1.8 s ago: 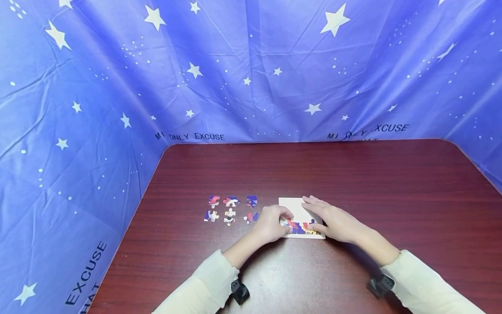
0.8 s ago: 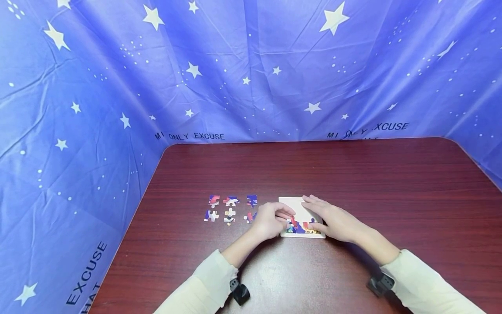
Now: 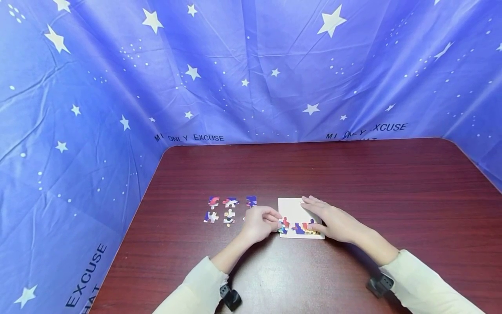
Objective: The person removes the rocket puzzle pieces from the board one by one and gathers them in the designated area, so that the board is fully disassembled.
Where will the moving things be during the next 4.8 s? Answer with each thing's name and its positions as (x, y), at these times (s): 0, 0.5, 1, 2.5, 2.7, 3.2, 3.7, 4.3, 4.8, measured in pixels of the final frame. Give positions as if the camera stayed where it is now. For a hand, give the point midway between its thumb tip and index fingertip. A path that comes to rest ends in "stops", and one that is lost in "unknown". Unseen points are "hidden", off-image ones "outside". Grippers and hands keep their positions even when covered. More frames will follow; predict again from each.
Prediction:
red and light blue puzzle piece: (284, 226) (263, 229) (244, 231) (205, 235) stops
left hand: (285, 224) (263, 228) (243, 230) (205, 234) (204, 234) (204, 233) (204, 233) (204, 231) (227, 218)

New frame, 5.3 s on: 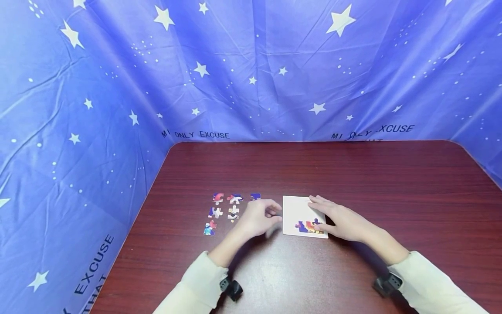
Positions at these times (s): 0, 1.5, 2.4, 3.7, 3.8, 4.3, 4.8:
purple and orange puzzle piece: (305, 227) (307, 227) (309, 225) (291, 223) (288, 224) (269, 223) (255, 226)
left hand: (285, 216) (308, 226) (309, 220) (290, 219) (286, 220) (269, 219) (253, 223)

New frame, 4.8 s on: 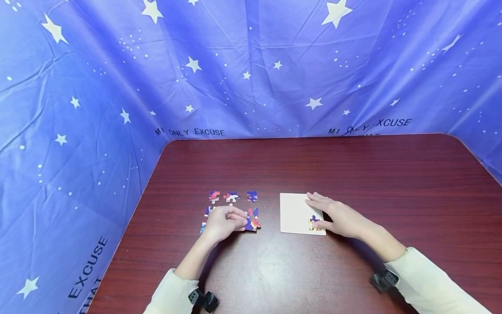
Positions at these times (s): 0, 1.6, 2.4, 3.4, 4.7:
purple and orange puzzle piece: (252, 224) (228, 230) stops
left hand: (250, 221) (226, 228) (225, 229) (280, 221) (314, 223)

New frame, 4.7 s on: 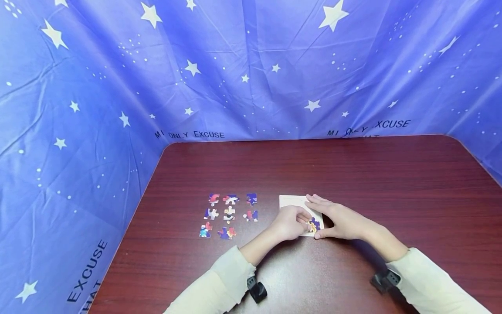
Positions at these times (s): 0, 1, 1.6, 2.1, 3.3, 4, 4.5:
yellow and purple puzzle piece: (314, 226) (314, 226) (316, 225) (315, 227) (275, 229) (256, 233) (251, 234)
left hand: (314, 226) (315, 223) (320, 223) (319, 222) (279, 223) (257, 229) (253, 228)

